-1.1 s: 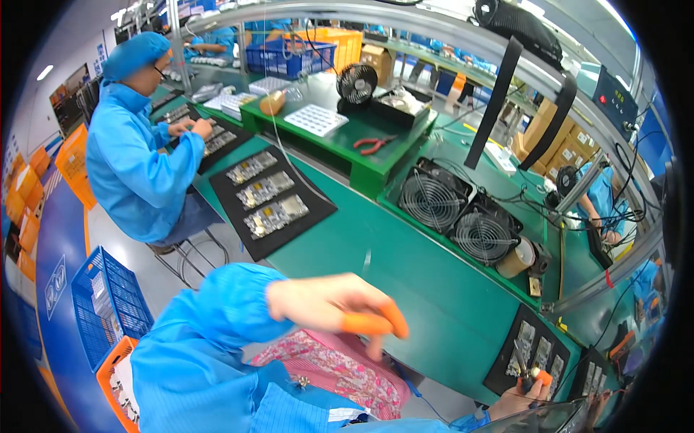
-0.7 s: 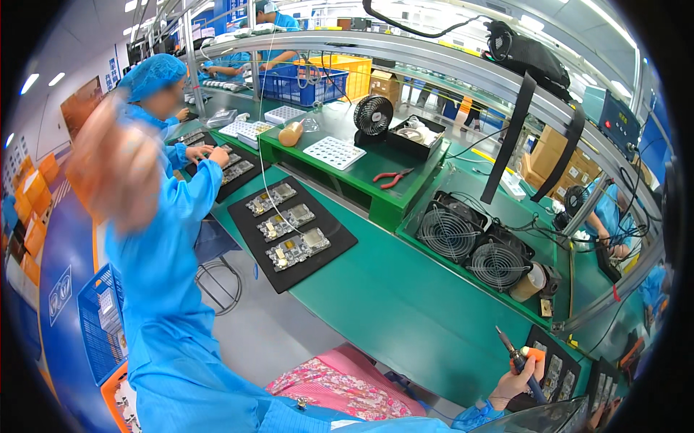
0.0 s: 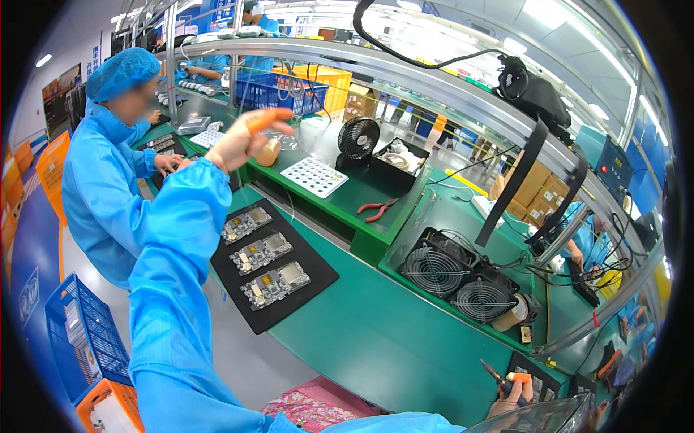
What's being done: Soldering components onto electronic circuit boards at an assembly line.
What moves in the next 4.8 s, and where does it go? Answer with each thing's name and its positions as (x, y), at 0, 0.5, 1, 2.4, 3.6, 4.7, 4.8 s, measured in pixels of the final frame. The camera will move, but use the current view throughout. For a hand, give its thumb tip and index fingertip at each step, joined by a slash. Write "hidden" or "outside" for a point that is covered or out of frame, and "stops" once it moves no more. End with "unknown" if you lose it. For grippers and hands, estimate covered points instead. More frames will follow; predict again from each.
soldering iron with dark blue handle: (505, 385) (502, 373) (507, 374) (486, 409) (456, 397) (421, 384) (420, 384)
black tray with three circuit boards: (271, 261) (271, 261) (271, 261) (265, 271) (395, 357) stops
thin silver solder wire: (243, 179) (247, 167) hidden hidden hidden (360, 368) (363, 371)
left hand: (268, 112)/(285, 113) (250, 106)/(248, 104) (151, 122)/(167, 113) (251, 334)/(252, 337) (375, 398)/(383, 419) (344, 370)/(347, 364) (346, 373)/(348, 366)
right hand: (521, 381)/(523, 374) (509, 372)/(509, 368) (522, 370)/(528, 363) (503, 403)/(494, 397) (471, 387)/(462, 384) (429, 375)/(425, 372) (428, 375)/(425, 372)

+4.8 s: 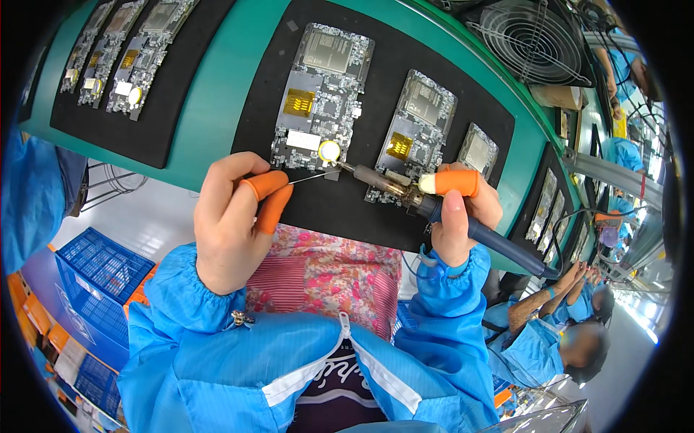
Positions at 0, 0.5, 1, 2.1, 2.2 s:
soldering iron with dark blue handle: (429, 206) (416, 207) (414, 205) (408, 206) (408, 206)
thin silver solder wire: (308, 178) (312, 176) (325, 171) (308, 178) (308, 178)
left hand: (278, 188)/(272, 178) (288, 192)/(284, 184) (301, 195)/(300, 186) (283, 191)/(283, 174) (283, 190)/(283, 173)
right hand: (446, 190)/(437, 176) (428, 199)/(422, 181) (424, 193)/(423, 180) (422, 201)/(415, 183) (421, 198)/(415, 180)

